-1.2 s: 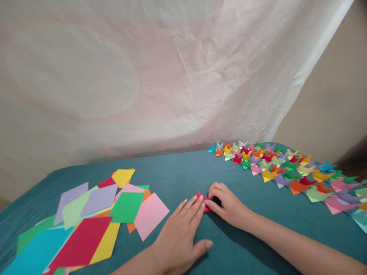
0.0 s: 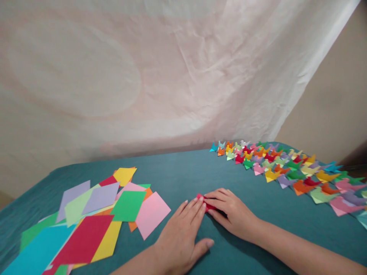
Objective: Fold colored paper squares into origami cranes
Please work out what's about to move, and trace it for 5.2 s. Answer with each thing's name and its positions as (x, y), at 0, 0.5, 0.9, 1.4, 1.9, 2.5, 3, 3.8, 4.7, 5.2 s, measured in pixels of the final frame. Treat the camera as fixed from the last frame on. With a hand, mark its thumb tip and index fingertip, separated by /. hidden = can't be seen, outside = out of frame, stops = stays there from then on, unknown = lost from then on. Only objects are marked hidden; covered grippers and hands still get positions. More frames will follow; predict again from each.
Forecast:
left hand: (214, 244)/(210, 208) (214, 244)/(211, 208) (212, 239)/(209, 207) (210, 236)/(208, 205) unknown
right hand: (210, 210)/(202, 205) (210, 211)/(202, 206) (209, 212)/(202, 205) (209, 211)/(202, 205) (209, 211)/(202, 206) (209, 211)/(203, 206) (209, 217)/(202, 210) (211, 227)/(203, 214) (221, 224)/(217, 214) (233, 217)/(226, 215)

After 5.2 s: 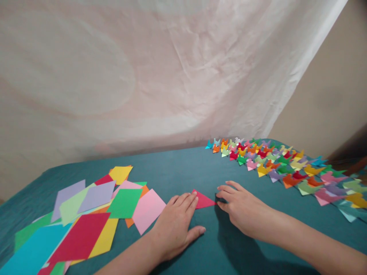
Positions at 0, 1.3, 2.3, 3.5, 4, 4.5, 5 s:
left hand: (206, 230)/(202, 200) (204, 228)/(201, 209) (184, 226)/(181, 219) (189, 210)/(196, 200) (187, 209)/(191, 193) (186, 208)/(193, 195) (186, 206)/(194, 199)
right hand: (226, 210)/(219, 209) (209, 212)/(200, 205) (211, 212)/(201, 208) (207, 205)/(200, 190) (208, 201)/(201, 192) (208, 200)/(204, 194) (209, 201)/(207, 201)

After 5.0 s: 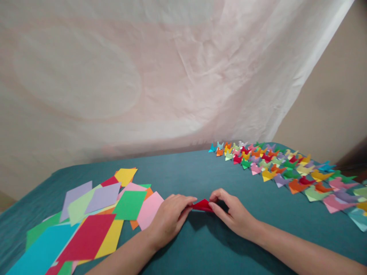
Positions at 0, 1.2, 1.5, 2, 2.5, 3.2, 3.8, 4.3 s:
left hand: (190, 209)/(198, 202) (192, 216)/(197, 216) (191, 214)/(196, 212) (191, 213)/(194, 215) (190, 207)/(192, 205) unknown
right hand: (213, 204)/(211, 204) (218, 205)/(209, 207) (219, 214)/(209, 211) (212, 215)/(210, 218) (211, 201)/(214, 209) (212, 201)/(211, 203) stops

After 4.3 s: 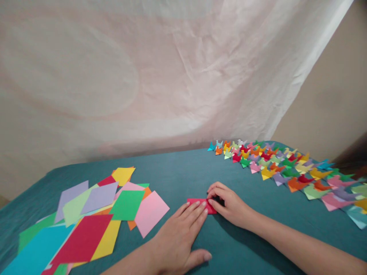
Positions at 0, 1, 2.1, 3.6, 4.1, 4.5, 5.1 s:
right hand: (213, 201)/(209, 203) (215, 190)/(211, 197) (215, 203)/(212, 202) (215, 213)/(207, 215) (212, 221)/(202, 212) (211, 222)/(202, 212) (218, 222)/(215, 215)

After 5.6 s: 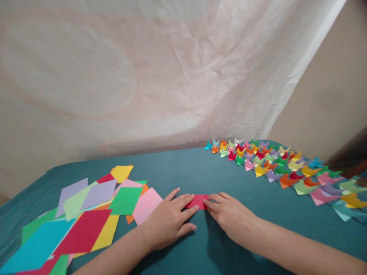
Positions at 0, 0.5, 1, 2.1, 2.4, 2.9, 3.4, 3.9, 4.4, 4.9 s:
left hand: (196, 229)/(200, 211) (190, 224)/(187, 213) (188, 217)/(187, 211) (187, 211)/(196, 200) (189, 214)/(196, 202) (186, 212)/(193, 212) (184, 214)/(192, 210) (190, 211)/(192, 211) (186, 202)/(188, 197) (205, 247)/(206, 206)
right hand: (212, 217)/(209, 216) (212, 216)/(210, 215) (213, 212)/(212, 217) (207, 203)/(200, 197) (205, 217)/(196, 213) (210, 209)/(197, 209) (208, 206)/(199, 207) (208, 206)/(202, 208) (204, 195)/(205, 202) (203, 193)/(205, 200)

